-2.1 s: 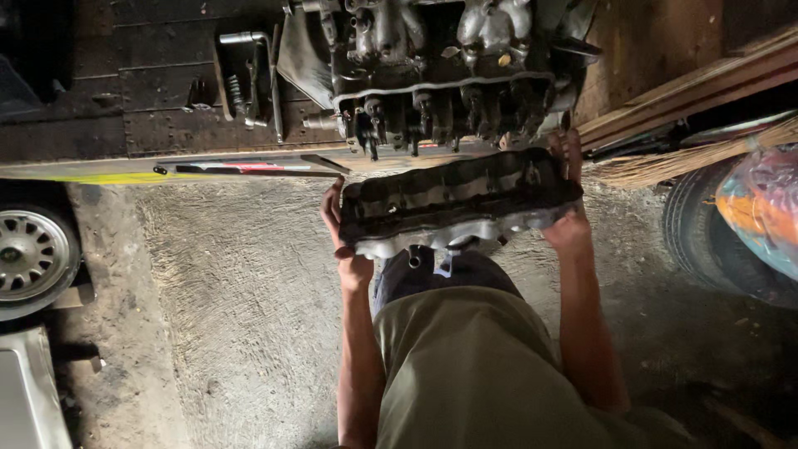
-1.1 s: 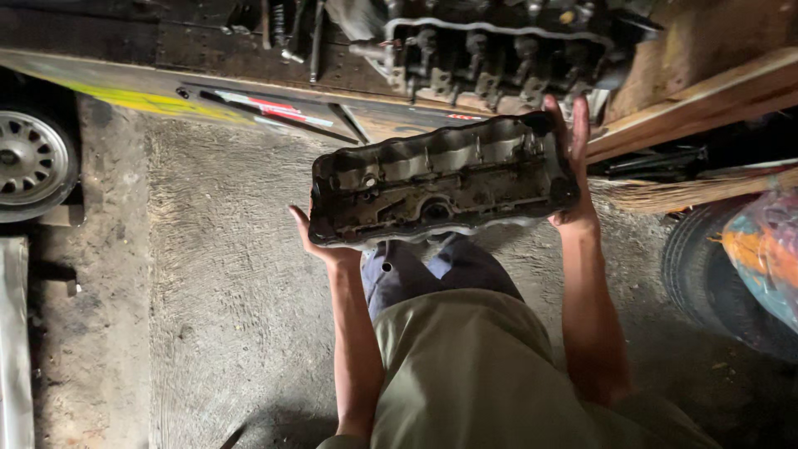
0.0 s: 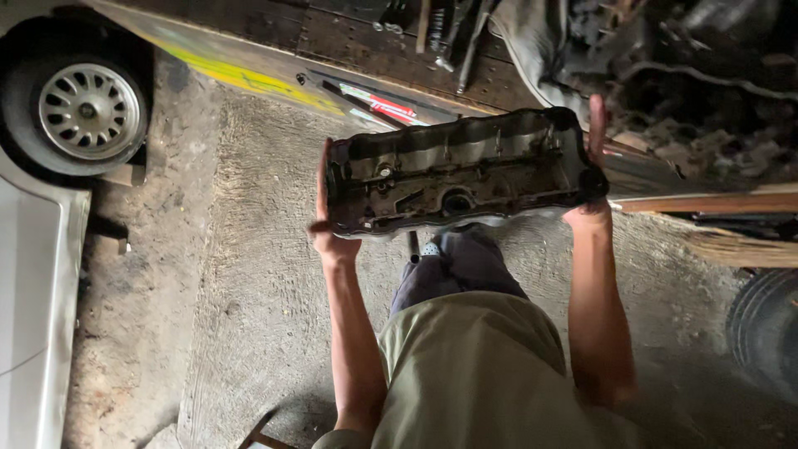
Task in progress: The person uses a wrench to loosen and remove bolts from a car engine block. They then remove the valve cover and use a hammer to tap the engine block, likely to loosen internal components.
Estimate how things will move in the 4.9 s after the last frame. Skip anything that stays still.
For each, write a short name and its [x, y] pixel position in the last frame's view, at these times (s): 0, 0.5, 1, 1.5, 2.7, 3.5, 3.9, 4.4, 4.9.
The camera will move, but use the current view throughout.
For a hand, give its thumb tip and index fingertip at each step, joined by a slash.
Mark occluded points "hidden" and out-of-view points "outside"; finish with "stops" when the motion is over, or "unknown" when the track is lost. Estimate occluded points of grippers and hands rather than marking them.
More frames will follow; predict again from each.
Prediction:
silver Suzuki valve cover: [461, 172] [360, 83] [255, 20] [249, 10] [337, 4] outside outside outside outside
long dark bolt: hidden hidden hidden hidden hidden [358, 63] [348, 52] [339, 46] [350, 34]
left hand: [312, 233]/[329, 142] [263, 156]/[231, 76] [160, 53]/[149, 15] outside outside outside [338, 31]/[374, 31] [334, 34]/[372, 43] [336, 39]/[365, 44]
right hand: [579, 215]/[599, 98] [479, 110]/[481, 4] [361, 18]/outside [362, 32]/[355, 32] [382, 86]/[359, 87] [364, 75]/[371, 80] [343, 43]/[351, 61] [334, 36]/[332, 57] [349, 21]/[346, 33]

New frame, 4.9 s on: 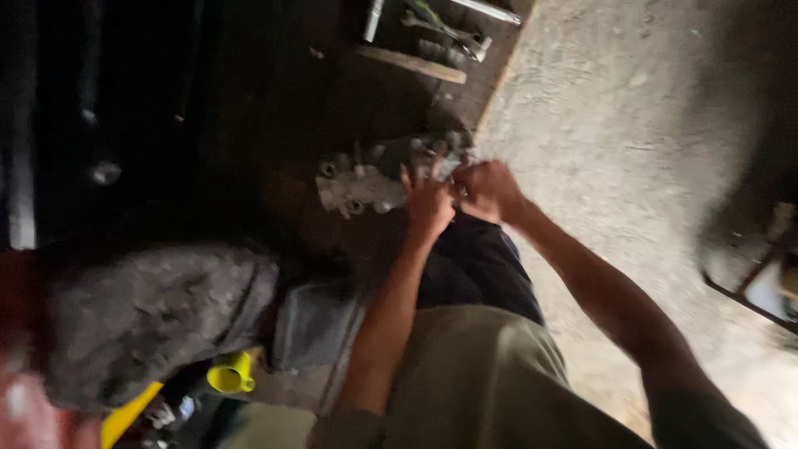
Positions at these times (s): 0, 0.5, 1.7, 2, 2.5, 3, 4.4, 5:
silver Suzuki valve cover: [391, 176] [395, 174] [378, 185] [378, 185] [378, 185] [378, 185] [454, 195] [410, 180]
long dark bolt: [459, 186] [478, 171] [453, 186] [458, 179] [487, 132] hidden hidden hidden
left hand: [455, 195]/[464, 165] [456, 189]/[459, 167] [457, 223]/[445, 196] [463, 214]/[455, 198] [448, 180]/[451, 167] [461, 217]/[463, 208] [428, 211]/[418, 199] [359, 180]/[331, 170]
right hand: [450, 190]/[458, 190] [497, 173]/[492, 184] [461, 219]/[461, 193] [457, 204]/[466, 198] [493, 134]/[486, 129] [491, 133]/[481, 125] [519, 162]/[524, 126] [487, 169]/[504, 143]

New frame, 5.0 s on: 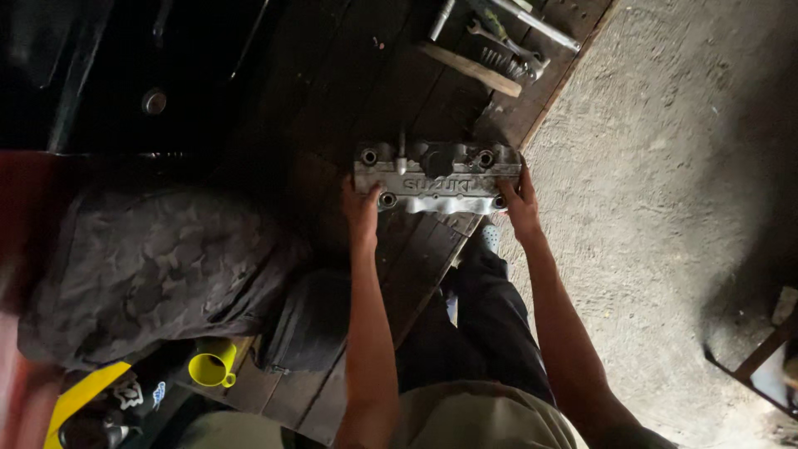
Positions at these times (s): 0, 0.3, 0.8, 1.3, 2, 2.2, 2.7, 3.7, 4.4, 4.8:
silver Suzuki valve cover: [436, 177] [401, 167] [376, 132] [374, 136] [367, 140] [379, 148] stops
wooden-handled wire brush: [471, 69] [471, 69] [471, 69] [471, 69] [471, 69] [471, 69] [471, 69] [471, 69] [403, 53] [417, 46]
left hand: [379, 184]/[351, 175] [338, 166]/[311, 153] [310, 108]/[284, 89] [310, 123]/[271, 104] [344, 152]/[307, 132] [358, 161]/[326, 134] [411, 141]/[385, 110] [473, 58]/[443, 54] [453, 81]/[421, 86] [451, 72]/[430, 69]
right hand: [502, 178]/[518, 155] [460, 170]/[479, 145] [429, 149]/[435, 138] [423, 156]/[445, 125] [432, 160]/[443, 131] [437, 157]/[447, 130] [504, 138]/[503, 114] outside [428, 49]/[405, 30] [428, 43]/[414, 27]

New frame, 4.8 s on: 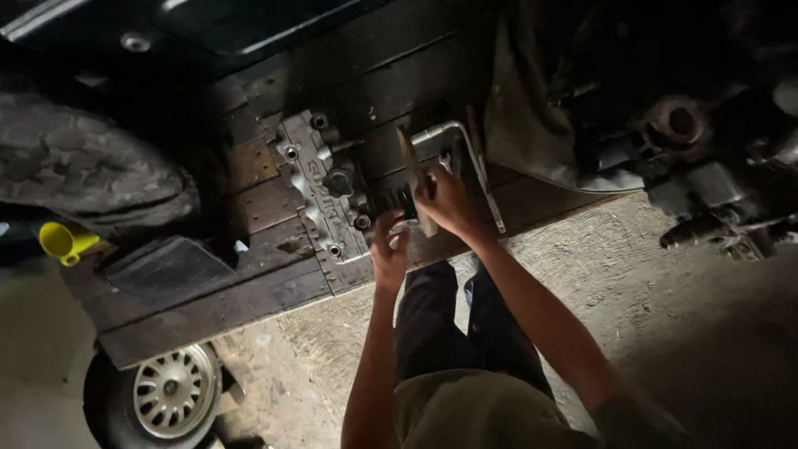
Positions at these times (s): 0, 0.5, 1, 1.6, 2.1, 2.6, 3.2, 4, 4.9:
wooden-handled wire brush: [415, 178] [502, 320] outside outside outside outside outside outside outside
left hand: [405, 230]/[397, 211] [430, 256]/[430, 244] [542, 324]/[566, 318] [764, 362]/[771, 341] [755, 296]/[754, 278] [755, 292]/[750, 270] [754, 286]/[743, 265] [766, 278]/[761, 257] outside
right hand: [415, 196]/[421, 176] [477, 249]/[486, 227] [629, 371]/[619, 345] outside outside outside outside outside outside

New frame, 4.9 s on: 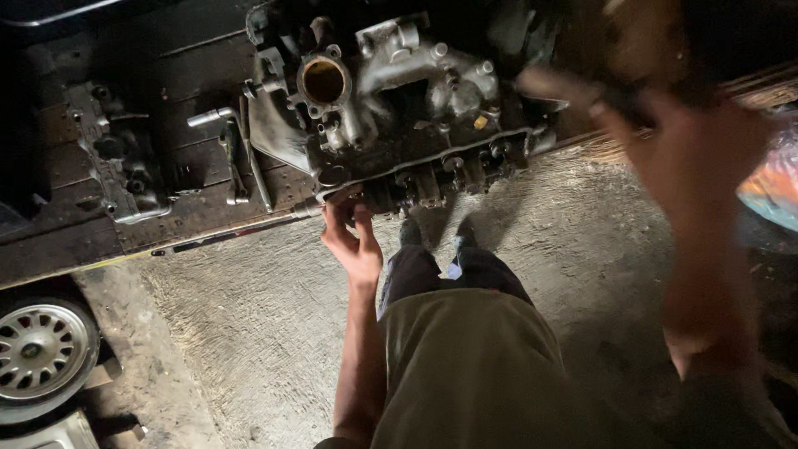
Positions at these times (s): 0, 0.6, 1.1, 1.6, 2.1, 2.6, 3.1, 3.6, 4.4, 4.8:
wooden-handled wire brush: [580, 95] [611, 119] [611, 107] [615, 105] [628, 105] [580, 98] [551, 87] [571, 102] [560, 34] [550, 26]
small yellow scrap: [480, 122] [480, 122] [480, 122] [510, 116] [542, 110] hidden hidden hidden hidden hidden
left hand: [357, 206]/[355, 189] [474, 154]/[460, 133] [504, 121]/[485, 118] [497, 119]/[482, 115] [533, 116]/[514, 109] [549, 171]/[545, 156] [492, 193]/[485, 178] [481, 191]/[468, 177] [465, 196]/[444, 179] [471, 202]/[450, 185]
right hand: [600, 124]/[637, 105] [618, 140]/[638, 138] [626, 116]/[633, 109] [633, 117]/[636, 111] [647, 120]/[644, 120] [605, 105]/[596, 124] [576, 96]/[587, 107] [598, 104]/[589, 62] [568, 47]/[555, 19] [560, 34]/[556, 7]

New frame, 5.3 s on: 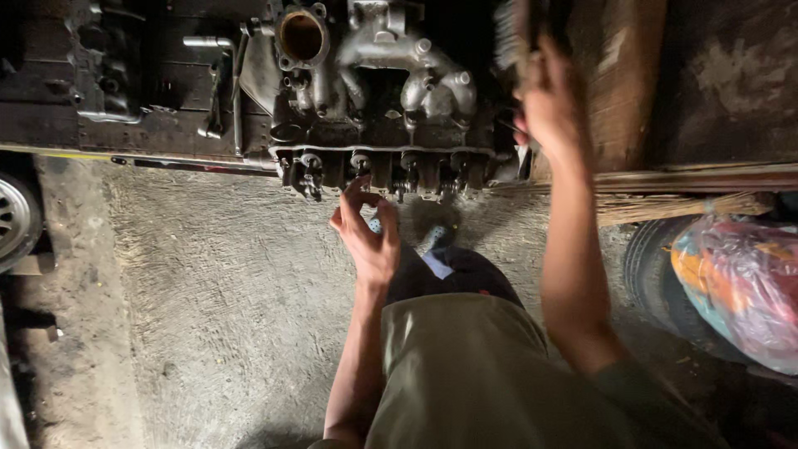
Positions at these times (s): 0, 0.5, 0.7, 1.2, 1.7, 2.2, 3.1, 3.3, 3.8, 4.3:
wooden-handled wire brush: [522, 56] [465, 128] [530, 105] [508, 114] [466, 128] [480, 138] [451, 151] [506, 141] [512, 127] [448, 150]
left hand: [381, 199]/[369, 179] [378, 206]/[362, 184] [373, 206]/[354, 184] [372, 210]/[354, 189] [358, 208]/[342, 187] [342, 213]/[326, 192] [320, 194]/[311, 174] [313, 196]/[296, 172] [314, 191]/[298, 169] [324, 194]/[305, 170]
right hand: [537, 61]/[539, 45] [521, 147]/[497, 114] [576, 135]/[557, 103] [542, 134]/[529, 106] [512, 145]/[496, 126] [521, 149]/[514, 140] [484, 169]/[470, 141] [551, 164]/[538, 134] [553, 161]/[543, 142] [497, 158]/[478, 137]

